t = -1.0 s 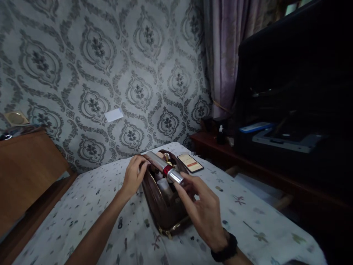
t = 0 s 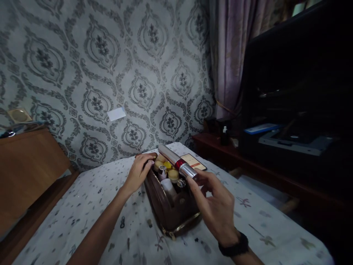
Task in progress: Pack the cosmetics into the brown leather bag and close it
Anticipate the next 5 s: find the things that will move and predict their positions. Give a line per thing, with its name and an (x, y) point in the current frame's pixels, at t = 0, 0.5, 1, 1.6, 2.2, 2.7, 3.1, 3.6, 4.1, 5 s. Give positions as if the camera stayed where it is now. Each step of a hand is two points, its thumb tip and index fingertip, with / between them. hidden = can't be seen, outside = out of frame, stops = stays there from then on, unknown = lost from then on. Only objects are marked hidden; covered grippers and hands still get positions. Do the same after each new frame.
silver tube with red band: (178, 162) (187, 163) (174, 163) (175, 158) (175, 160) (170, 163) stops
beige-capped cosmetic bottle: (161, 158) (161, 154) (154, 152) (158, 154) (156, 155) (155, 154) (155, 156) hidden hidden hidden
left hand: (151, 161)/(155, 159) (162, 157)/(162, 155) (156, 154)/(156, 154) (156, 158)/(161, 153) (161, 160)/(160, 155) (157, 160)/(158, 152) (160, 159)/(162, 155) (157, 152)/(160, 151) (159, 156)/(162, 156) (161, 154)/(163, 149)
right hand: (190, 177)/(192, 172) (204, 179)/(204, 173) (185, 176)/(185, 171) (184, 172)/(186, 166) (186, 174)/(187, 167) (177, 177)/(177, 172) (177, 176)/(178, 173) (176, 175)/(178, 170) (176, 175)/(174, 169) (176, 174)/(174, 167)

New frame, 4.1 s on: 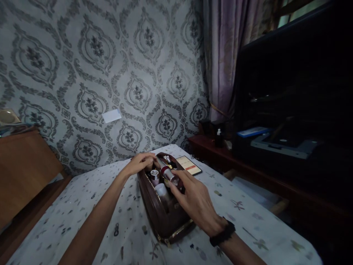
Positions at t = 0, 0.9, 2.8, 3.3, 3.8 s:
brown leather bag: (164, 205) (164, 205) (169, 198) (170, 195) (170, 191)
left hand: (154, 160)/(158, 159) (156, 157)/(159, 152) (144, 159)/(143, 156) (145, 155)/(144, 153) (145, 151)/(143, 152)
right hand: (171, 180)/(169, 173) (171, 178)/(169, 172) (152, 152)/(150, 151) unknown

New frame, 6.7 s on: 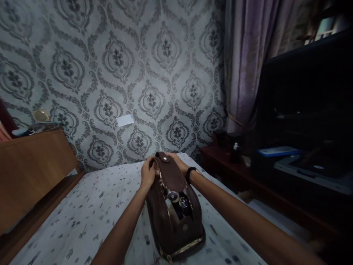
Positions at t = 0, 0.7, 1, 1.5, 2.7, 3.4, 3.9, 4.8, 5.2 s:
left hand: (156, 161)/(159, 160) (159, 169)/(161, 163) (160, 174)/(163, 166) (162, 179)/(166, 172) (164, 195)/(166, 184) (174, 206)/(170, 194) (172, 211)/(171, 197) (170, 219)/(177, 208) (172, 219)/(176, 205)
right hand: (159, 156)/(157, 153) (165, 169)/(162, 165) (168, 172)/(165, 166) (175, 178)/(170, 172) (175, 224)/(182, 188) (176, 219)/(184, 188) (177, 221)/(183, 188) (186, 219)/(183, 190) (194, 211)/(192, 184)

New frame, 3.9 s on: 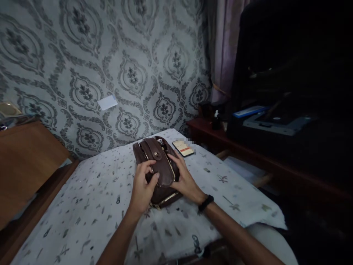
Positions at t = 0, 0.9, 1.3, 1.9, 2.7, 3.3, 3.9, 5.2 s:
left hand: (156, 174)/(156, 163) (156, 180)/(161, 171) (157, 179)/(160, 169) (139, 149)/(140, 144) (144, 146)/(144, 140) (143, 144)/(143, 140) (142, 142)/(141, 140) (140, 147)/(144, 148)
right hand: (162, 181)/(167, 156) (169, 177)/(167, 157) (175, 170)/(174, 150) (159, 140)/(154, 136) (151, 137)/(147, 136) (151, 139)/(147, 137) stops

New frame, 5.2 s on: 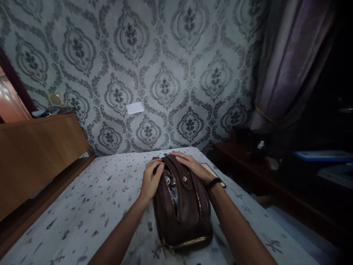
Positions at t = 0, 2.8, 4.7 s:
left hand: (162, 164)/(166, 165) (155, 152)/(156, 153) unknown

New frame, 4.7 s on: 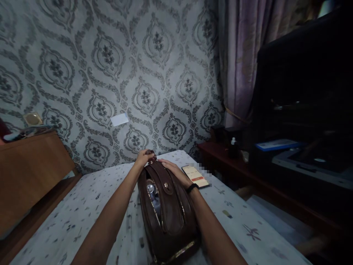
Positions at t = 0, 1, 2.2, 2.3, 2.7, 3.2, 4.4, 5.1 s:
right hand: (161, 162)/(156, 160) (157, 175)/(155, 169) (157, 180)/(158, 171) (157, 180)/(159, 172) (158, 181)/(157, 173) (158, 185)/(157, 171) (158, 182)/(158, 170) (153, 183)/(151, 168)

